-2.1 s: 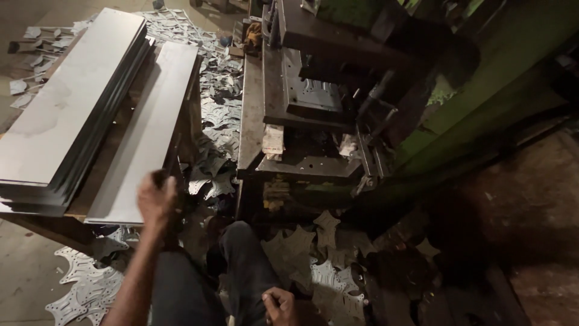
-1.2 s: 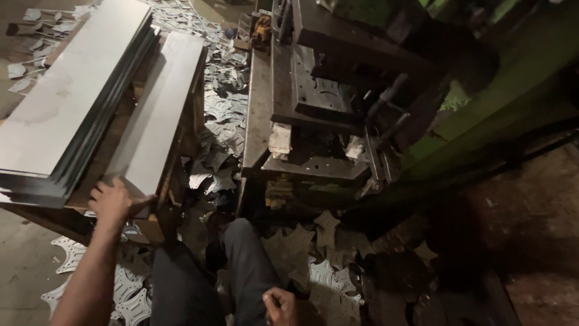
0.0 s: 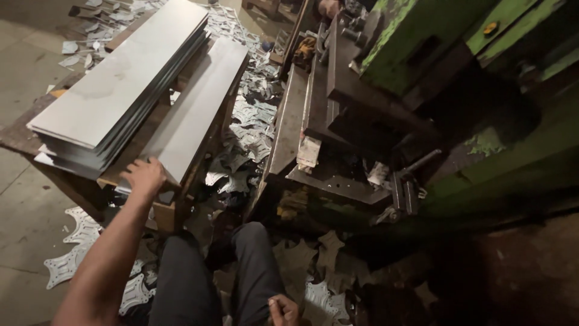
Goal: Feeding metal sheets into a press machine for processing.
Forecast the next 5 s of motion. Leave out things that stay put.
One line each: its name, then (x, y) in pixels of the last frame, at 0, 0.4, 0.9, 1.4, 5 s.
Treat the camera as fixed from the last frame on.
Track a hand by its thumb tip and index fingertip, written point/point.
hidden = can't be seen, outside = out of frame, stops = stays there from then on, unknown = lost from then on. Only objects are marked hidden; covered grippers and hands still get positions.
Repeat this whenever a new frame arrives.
long grey metal sheet: (199, 104) (195, 104) (190, 120) (195, 151) (372, 263)
left hand: (157, 171)/(149, 163) (157, 170)/(145, 158) (146, 202)/(126, 177) (169, 225)/(168, 233) (359, 223)/(357, 233)
right hand: (272, 303)/(270, 299) (272, 296)/(268, 302) (268, 294)/(263, 299) (268, 273)/(264, 268) unknown

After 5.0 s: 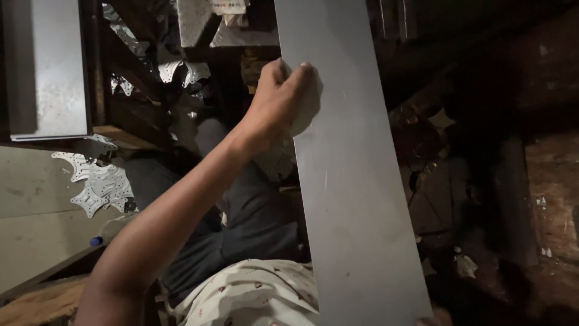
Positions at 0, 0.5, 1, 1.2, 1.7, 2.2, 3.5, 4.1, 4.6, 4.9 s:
long grey metal sheet: (339, 113) (337, 113) (339, 105) (335, 85) (330, 78) (318, 64) (316, 41) (323, 45) (327, 28) (327, 22)
left hand: (306, 61)/(310, 79) (305, 57)/(307, 76) (305, 102)/(311, 115) (304, 66)/(308, 87) (297, 55)/(294, 63) (295, 115)/(293, 109) (296, 117)/(300, 111) (300, 113)/(304, 104) (296, 28)/(295, 38) (299, 36)/(300, 44)

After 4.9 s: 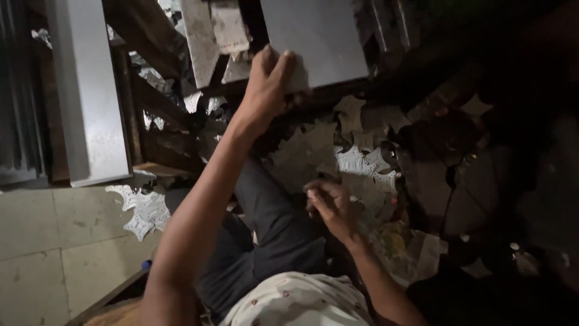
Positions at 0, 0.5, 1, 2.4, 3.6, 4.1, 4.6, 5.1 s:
long grey metal sheet: (312, 32) (309, 27) (313, 18) hidden hidden hidden hidden hidden
left hand: (288, 49)/(291, 56) (285, 56)/(291, 55) (273, 19)/(282, 24) (263, 158)/(262, 154) stops
right hand: (312, 193)/(306, 191) (289, 212)/(288, 211) (287, 220)/(283, 219) (277, 215)/(273, 218) stops

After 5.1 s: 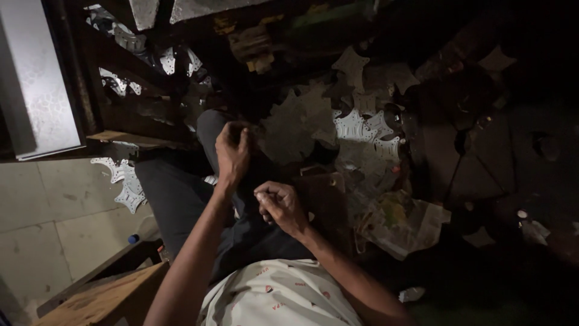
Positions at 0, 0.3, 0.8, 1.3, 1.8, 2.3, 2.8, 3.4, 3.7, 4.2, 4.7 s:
left hand: (245, 129)/(245, 128) (247, 130)/(247, 127) (251, 132)/(249, 125) (254, 135)/(251, 126) (250, 132)/(247, 125) (249, 133)/(247, 130) (248, 136)/(246, 128) (250, 136)/(246, 133) (254, 136)/(247, 133) (243, 134)/(241, 129) (94, 93)/(49, 87)
right hand: (260, 195)/(255, 197) (258, 191)/(254, 193) (260, 189)/(257, 192) (259, 183)/(257, 187) (261, 182)/(258, 186) (260, 184)/(258, 188) (260, 186)/(257, 189) (262, 188)/(260, 191) (264, 184)/(261, 188) (262, 183)/(260, 187) (270, 176)/(267, 179)

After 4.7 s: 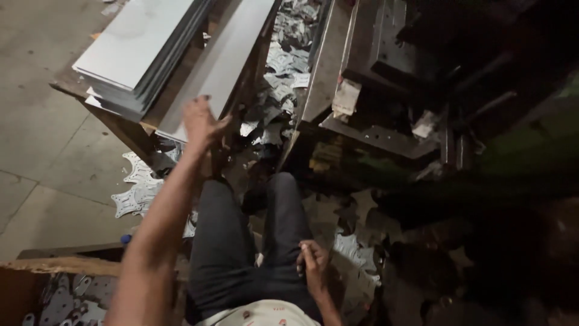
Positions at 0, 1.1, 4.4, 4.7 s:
long grey metal sheet: (219, 62) (200, 87) (408, 229) (410, 231)
left hand: (229, 119)/(206, 100) (182, 174)/(142, 143) (400, 157)/(397, 165) (399, 161)/(394, 169)

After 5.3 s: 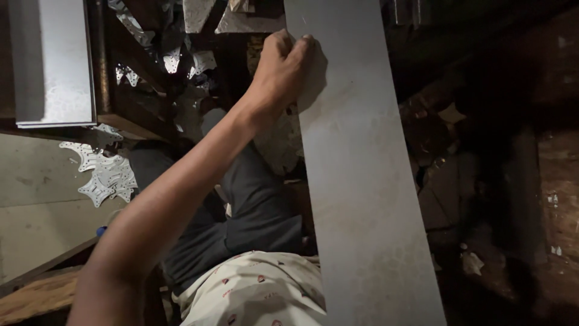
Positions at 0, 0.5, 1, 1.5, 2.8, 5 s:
long grey metal sheet: (351, 118) (356, 88) (343, 72) (335, 69) (328, 44) hidden
left hand: (308, 33)/(311, 53) (313, 63)/(314, 64) (312, 51)/(315, 70) (294, 89)/(300, 85) (307, 92)/(307, 82) unknown

